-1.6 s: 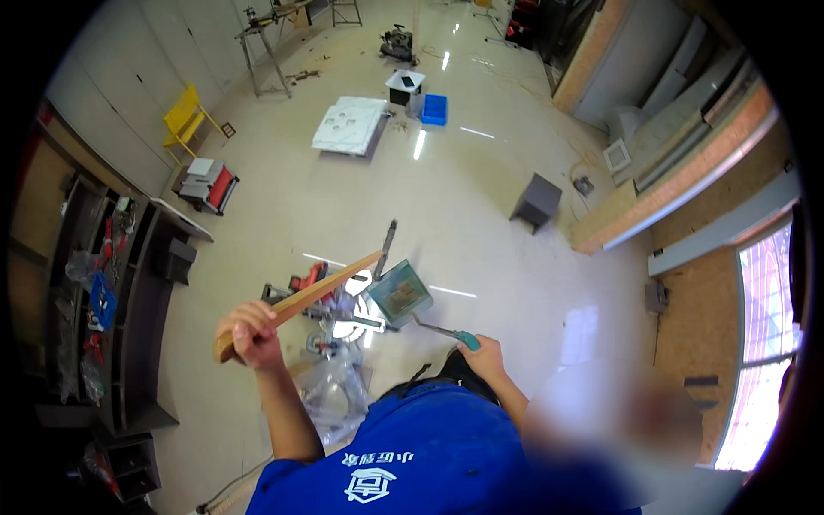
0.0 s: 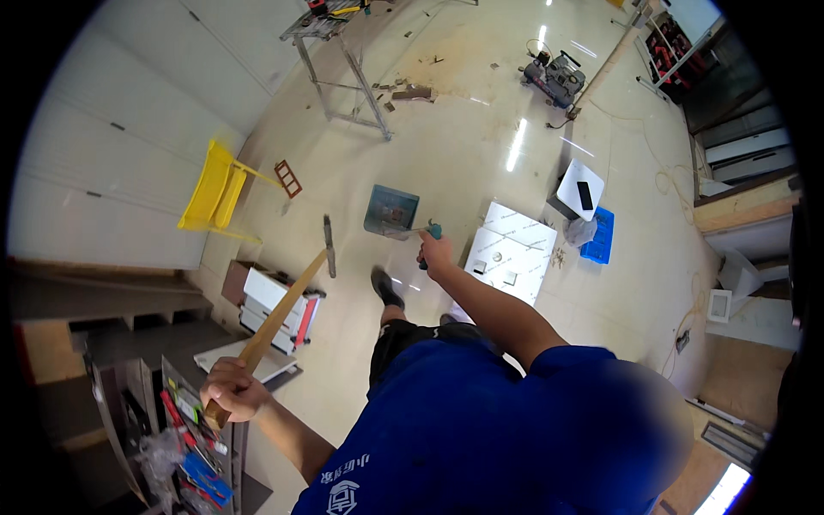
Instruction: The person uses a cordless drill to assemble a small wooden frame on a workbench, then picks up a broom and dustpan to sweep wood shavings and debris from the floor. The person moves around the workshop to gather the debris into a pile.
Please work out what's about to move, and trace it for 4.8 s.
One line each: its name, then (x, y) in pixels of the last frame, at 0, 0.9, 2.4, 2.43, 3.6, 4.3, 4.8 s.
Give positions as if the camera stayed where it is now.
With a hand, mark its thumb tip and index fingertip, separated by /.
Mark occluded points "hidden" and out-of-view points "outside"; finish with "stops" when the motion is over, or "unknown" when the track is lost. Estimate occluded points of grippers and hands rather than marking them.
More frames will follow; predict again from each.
wooden-handled broom: (286, 306) (278, 141) (368, 279) (367, 281) (399, 145) (349, 232) (418, 138)
teal long-handled dustpan: (393, 215) (346, 160) (349, 156) (349, 156) (342, 147) stops
left hand: (214, 387)/(234, 391) (252, 160)/(250, 156) (329, 116)/(323, 113) (329, 119)/(323, 116) (315, 117)/(316, 114) (309, 129)/(312, 122) (315, 125)/(316, 121)
right hand: (422, 230)/(426, 238) (314, 139)/(315, 148) (348, 286)/(345, 289) (344, 288)/(341, 291) (404, 146)/(396, 149) (292, 281)/(294, 298) (397, 175)/(401, 189)

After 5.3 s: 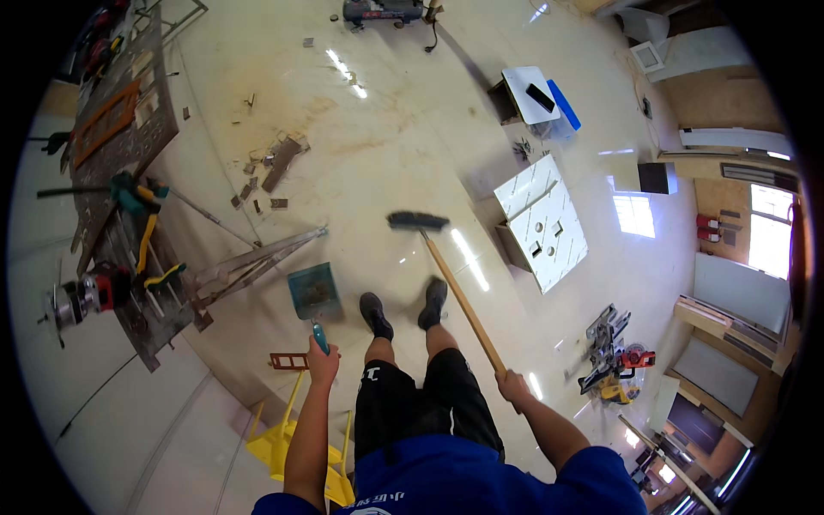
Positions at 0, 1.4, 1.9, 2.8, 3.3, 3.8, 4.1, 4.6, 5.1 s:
wooden-handled broom: (461, 299) outside outside (308, 32) outside outside outside outside outside
left hand: (333, 345)/(323, 339) (330, 302)/(311, 313) (346, 177)/(336, 194) (358, 229)/(356, 237) (356, 175)/(355, 183) (346, 73)/(349, 81) (350, 51)/(354, 58) (371, 65)/(375, 73) (332, 54)/(332, 60)
right hand: (497, 373)/(507, 378) outside outside (373, 43)/(389, 44) outside outside outside (299, 2)/outside outside

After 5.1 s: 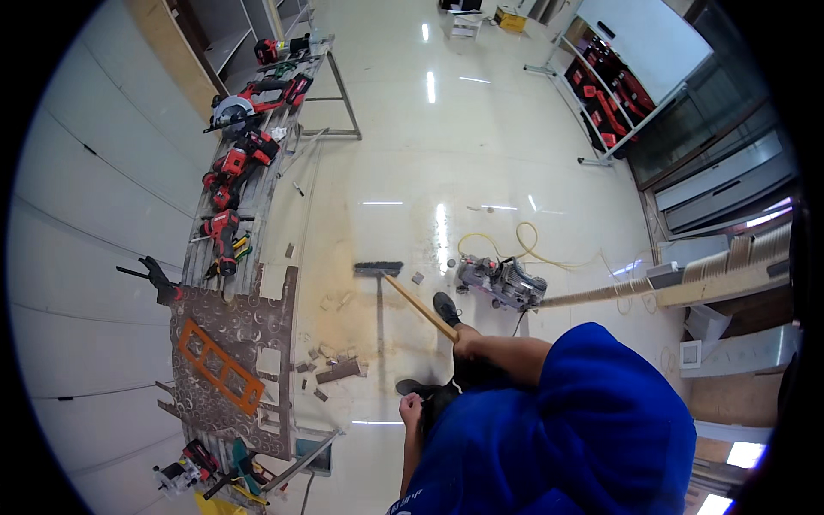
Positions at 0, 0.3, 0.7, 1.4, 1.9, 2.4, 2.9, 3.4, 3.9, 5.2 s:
wooden-handled broom: (418, 305) (458, 232) (484, 144) (460, 113) (461, 58) (454, 74) (459, 130) (468, 114) (473, 84) (477, 155)
left hand: (416, 394)/(414, 394) (402, 406)/(404, 408) (374, 373)/(371, 376) (354, 245)/(354, 251) (417, 84)/(416, 92) (478, 83)/(479, 85) (503, 129)/(507, 134) (519, 112)/(521, 112) (490, 82)/(495, 82) (540, 118)/(542, 128)
right hand: (458, 351)/(459, 343) (491, 300)/(495, 300) (494, 194)/(498, 201) (466, 139)/(469, 140) (467, 72)/(469, 73) (466, 86)/(471, 91) (473, 155)/(475, 157) (486, 135)/(492, 138) (485, 100)/(485, 99) (507, 153)/(508, 153)

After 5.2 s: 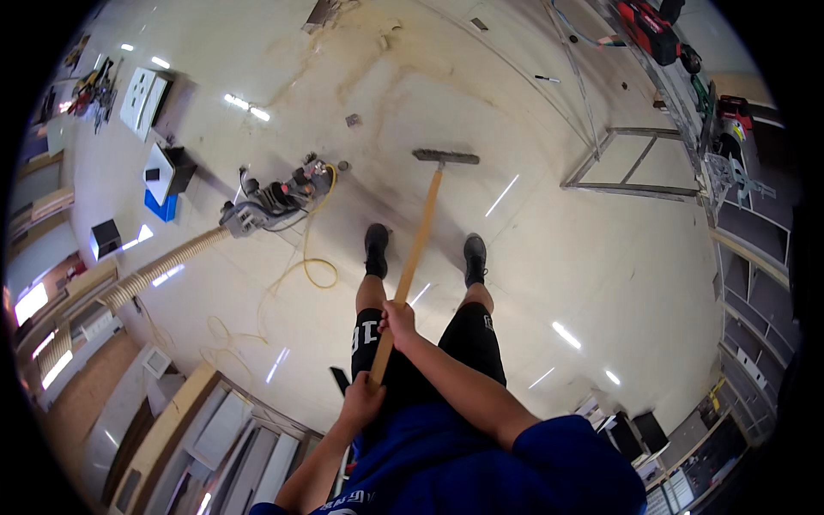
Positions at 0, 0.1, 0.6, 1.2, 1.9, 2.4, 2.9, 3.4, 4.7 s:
wooden-handled broom: (413, 257) (417, 261) (428, 364) (405, 255) (370, 164) (367, 144) (328, 81) (415, 138) (614, 207)
left hand: (383, 388)/(371, 378) (400, 401)/(387, 393) (437, 467)/(433, 467) (434, 344)/(437, 352) (409, 235)/(421, 247) (402, 220)/(415, 230) (358, 115)/(372, 122) (519, 201)/(540, 216) (681, 288)/(671, 297)
right hand: (385, 303)/(387, 305) (392, 310)/(396, 313) (424, 410)/(429, 405) (410, 282)/(416, 278) (378, 182)/(385, 180) (382, 172)/(390, 169) (336, 99)/(343, 101) (432, 159)/(442, 160) (623, 231)/(629, 229)

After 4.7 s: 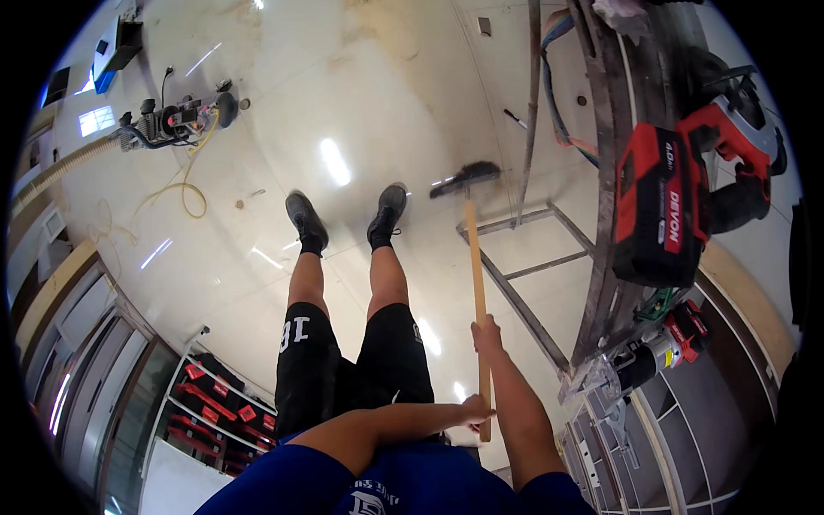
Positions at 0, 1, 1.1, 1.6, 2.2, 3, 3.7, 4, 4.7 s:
wooden-handled broom: (479, 294) (405, 128) (416, 169) (401, 118) (362, 62) (386, 49) (293, 61) (339, 67) (382, 113)
left hand: (497, 414)/(485, 412) (472, 278)/(464, 276) (466, 331)/(457, 317) (311, 247)/(305, 244) (230, 110)/(231, 113) (285, 71)/(280, 72) (170, 161)/(165, 171) (221, 146)/(213, 153) (268, 166)/(253, 176)
right hand: (474, 323)/(483, 323) (405, 152)/(416, 152) (412, 192)/(421, 199) (375, 142)/(374, 151) (329, 77)/(326, 82) (362, 64)/(358, 70) (240, 92)/(248, 103) (295, 86)/(300, 97) (342, 124)/(337, 131)

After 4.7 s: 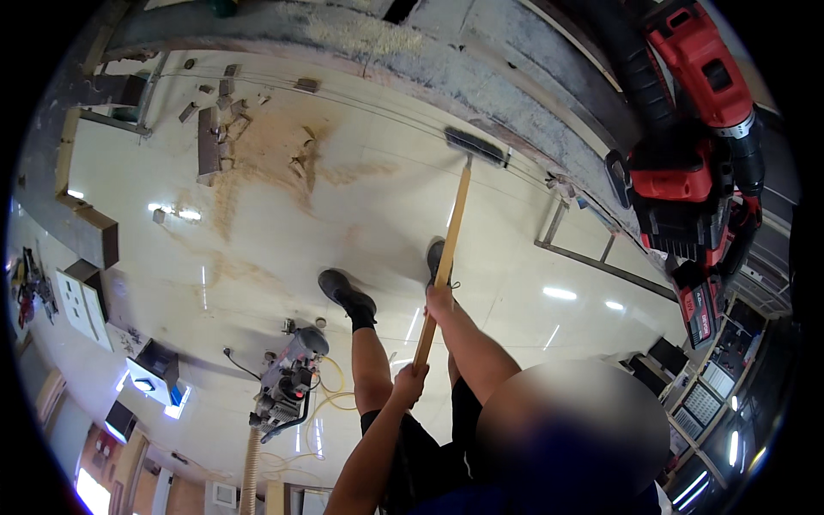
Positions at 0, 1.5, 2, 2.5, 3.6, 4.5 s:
wooden-handled broom: (447, 255) (443, 319) (448, 282) (328, 342) (351, 204) (276, 288)
left hand: (427, 366)/(420, 377) (410, 440)/(404, 445) (401, 364)/(392, 367) (310, 459)/(306, 465) (354, 315)/(347, 320) (315, 415)/(322, 419)
right hand: (429, 286)/(431, 293) (413, 341)/(416, 349) (412, 288)/(412, 295) (302, 363)/(308, 362) (339, 229)/(351, 237) (301, 340)/(314, 333)

